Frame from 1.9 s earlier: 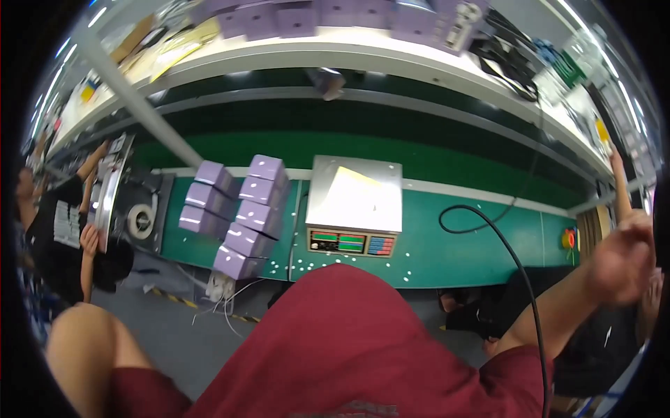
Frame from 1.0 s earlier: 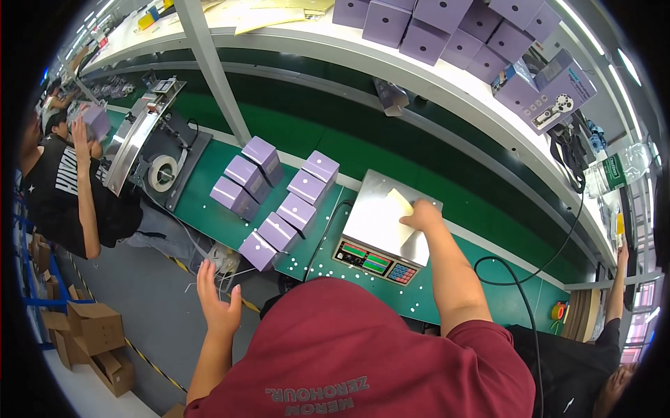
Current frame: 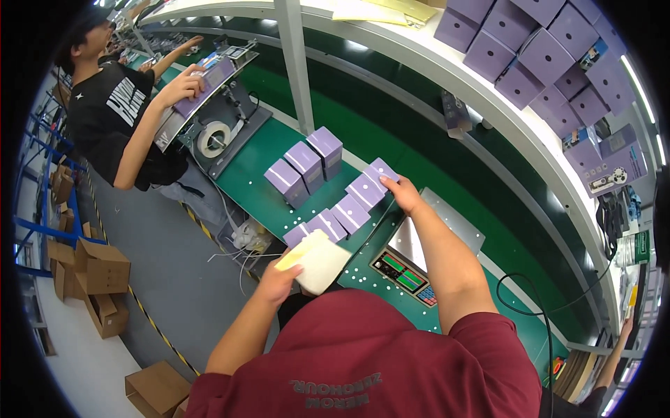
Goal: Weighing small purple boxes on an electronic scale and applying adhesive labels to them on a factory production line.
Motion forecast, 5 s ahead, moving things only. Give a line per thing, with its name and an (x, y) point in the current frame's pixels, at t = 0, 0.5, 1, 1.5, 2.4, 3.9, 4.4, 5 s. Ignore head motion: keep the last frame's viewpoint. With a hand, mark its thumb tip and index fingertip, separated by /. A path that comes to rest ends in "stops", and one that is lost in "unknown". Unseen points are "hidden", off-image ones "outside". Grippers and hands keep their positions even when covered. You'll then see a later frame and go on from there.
yellow label sheet: (315, 261) (443, 269) (452, 273) (411, 274) (297, 285) (500, 348) (355, 307) (331, 311)
row of purple boxes: (338, 217) (443, 224) (443, 239) (500, 334) stops
small purple box: (381, 173) (502, 245) (506, 275) (499, 235) (496, 245) (496, 245) (493, 300) (476, 322)
left hand: (300, 270)/(302, 249) (381, 235)/(391, 216) (395, 238)/(405, 225) (356, 249)/(366, 230) (273, 272)/(271, 270) (442, 325)/(441, 320) (316, 292)/(315, 291) (304, 297)/(303, 295)
right hand: (382, 179)/(385, 176) (491, 247)/(494, 239) (489, 283)/(510, 256) (487, 251)/(503, 224) (451, 318)/(467, 317) (488, 304)/(515, 292) (498, 291)/(514, 281) (471, 311)/(485, 298)

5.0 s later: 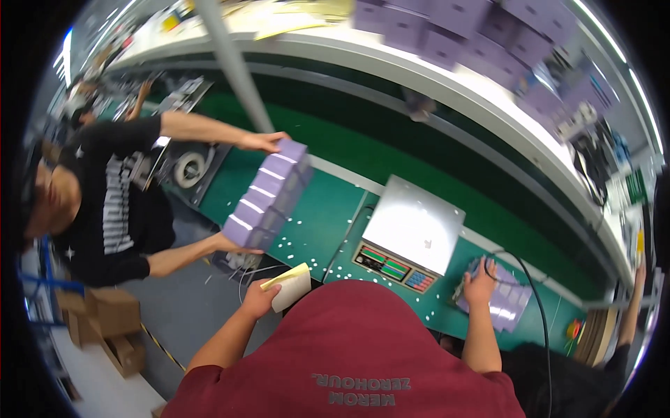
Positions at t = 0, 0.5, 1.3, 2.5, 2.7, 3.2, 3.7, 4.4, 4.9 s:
yellow label sheet: (290, 286) (278, 276) (301, 293) (330, 290) (331, 294) (311, 292) (341, 296) (326, 304) (318, 304)
left hand: (278, 286)/(278, 285) (269, 284)/(273, 280) (297, 299)/(299, 293) (325, 301)/(328, 295) (323, 303)/(326, 298) (300, 300)/(299, 288) (336, 292)/(333, 290) (321, 300)/(317, 298) (316, 295)/(313, 294)
right hand: (466, 274)/(478, 257) (303, 277)/(294, 255) (323, 279)/(321, 278) (356, 280)/(350, 279) (355, 276)/(351, 276) (332, 285)/(333, 278) (352, 287)/(352, 282) (343, 200)/(345, 199) (336, 270)/(333, 265)

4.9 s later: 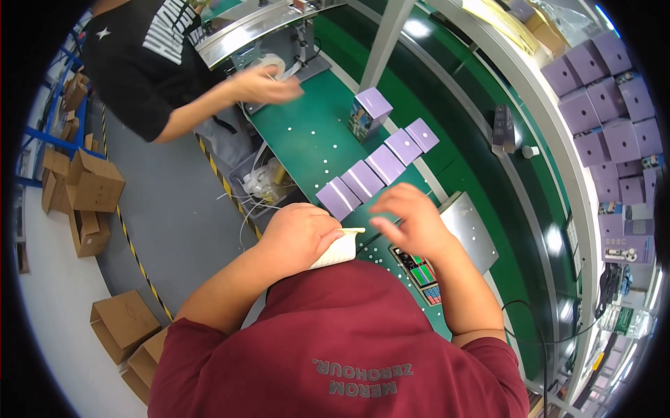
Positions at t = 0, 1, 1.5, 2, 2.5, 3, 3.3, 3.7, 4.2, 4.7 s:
yellow label sheet: (336, 247) (332, 248) (330, 251) (348, 251) (439, 273) (453, 296) (453, 291) (445, 291) (446, 295) (451, 290)
left hand: (340, 235)/(335, 232) (336, 232)/(335, 229) (338, 241)/(333, 236) (351, 246)/(347, 240) (429, 273)/(437, 263) (449, 295)/(447, 283) (429, 283)/(429, 272) (431, 293)/(439, 280) (446, 299)/(448, 292) (440, 292)/(436, 284)
right hand: (378, 217)/(379, 210) (380, 218)/(379, 208) (373, 203)/(373, 199) (375, 236)/(378, 223) (449, 282)/(459, 275) (460, 304)/(468, 299) (472, 304)/(477, 302) (459, 299)/(467, 301) (454, 301)/(460, 299) (469, 297)/(466, 296)

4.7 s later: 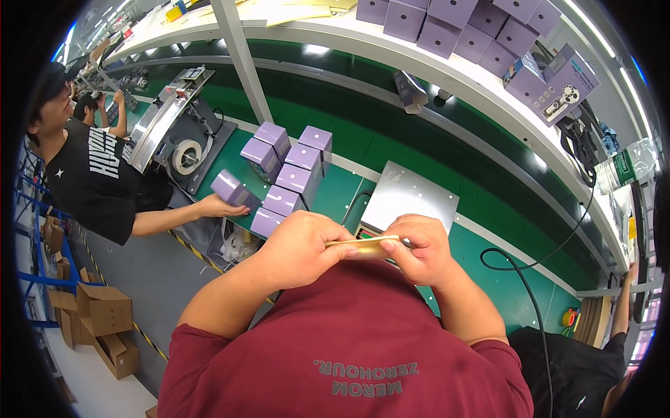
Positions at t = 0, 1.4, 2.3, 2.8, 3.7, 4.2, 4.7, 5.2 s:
yellow label sheet: (363, 246) (365, 236) (383, 237) (346, 243) (281, 262) (262, 264) (276, 256) (303, 248)
left hand: (352, 252)/(350, 247) (336, 232)/(344, 231) (358, 224)/(361, 223) (340, 241)/(345, 238) (279, 264)/(279, 261) (262, 262)/(264, 258) (275, 255)/(278, 253) (301, 251)/(303, 249)
right hand: (385, 243)/(383, 243) (400, 234)/(398, 235) (418, 233)/(414, 227) (358, 239)/(352, 231) (283, 252)/(275, 248) (272, 260)/(261, 254) (283, 259)/(276, 249) (311, 251)/(313, 245)

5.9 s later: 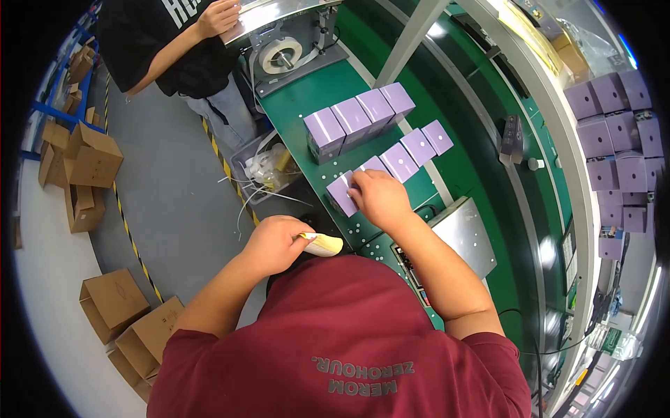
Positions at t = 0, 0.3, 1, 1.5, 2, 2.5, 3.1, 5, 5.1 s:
yellow label sheet: (321, 243) (332, 243) (401, 236) (438, 232) (426, 229) (430, 242) (417, 239) (452, 326) (453, 330)
row of purple boxes: (395, 165) (395, 165) (469, 217) (484, 267) (479, 270) (484, 274) (477, 275) (486, 341) (484, 344)
left hand: (309, 238)/(310, 235) (319, 231)/(320, 232) (399, 213)/(402, 211) (442, 213)/(439, 213) (431, 212)/(429, 213) (435, 226)/(433, 226) (426, 224)/(425, 220) (468, 314)/(465, 314) (470, 320)/(466, 320)
right hand: (356, 192)/(359, 184) (438, 145)/(448, 136) (509, 241)/(503, 229) (494, 304)/(495, 300) (475, 305)/(493, 298) (471, 302)/(499, 299) (470, 304)/(494, 297) (466, 349)/(473, 356) (467, 353)/(473, 360)

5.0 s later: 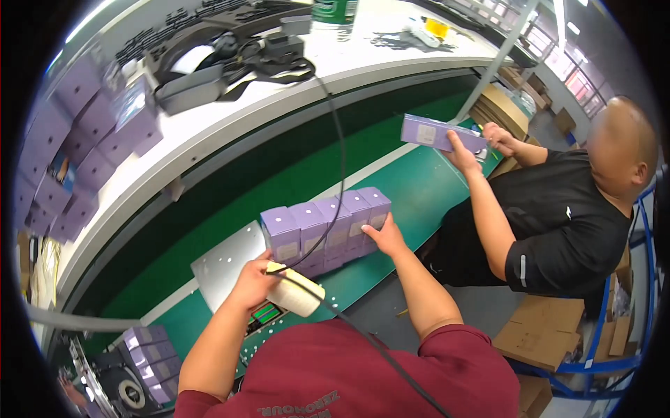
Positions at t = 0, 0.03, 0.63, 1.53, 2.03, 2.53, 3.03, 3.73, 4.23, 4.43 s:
yellow label sheet: (295, 291) (302, 286) (340, 266) (223, 363) (244, 376) (216, 405) (205, 387) (205, 380) (204, 352) (206, 363)
row of purple boxes: (328, 230) (334, 228) (363, 217) (385, 209) (377, 211) stops
row of purple boxes: (153, 362) (153, 362) (153, 362) (153, 362) (153, 362) (153, 362) (168, 354) stops
left hand: (279, 273)/(282, 274) (289, 266)/(292, 268) (328, 253)/(331, 253) (206, 365)/(208, 360) (234, 386)/(238, 385) outside/(204, 411) (199, 399)/(199, 392) (198, 394)/(198, 384) (193, 363)/(196, 357) (207, 365)/(207, 360)
right hand: (363, 226)/(378, 209) (369, 223)/(385, 206) (368, 213)/(384, 195) (360, 237)/(348, 217) (339, 229)/(332, 213) (164, 313)/(160, 295) (154, 299)/(159, 292) (215, 363)/(196, 347) (213, 342)/(210, 336) (204, 361)/(192, 356)

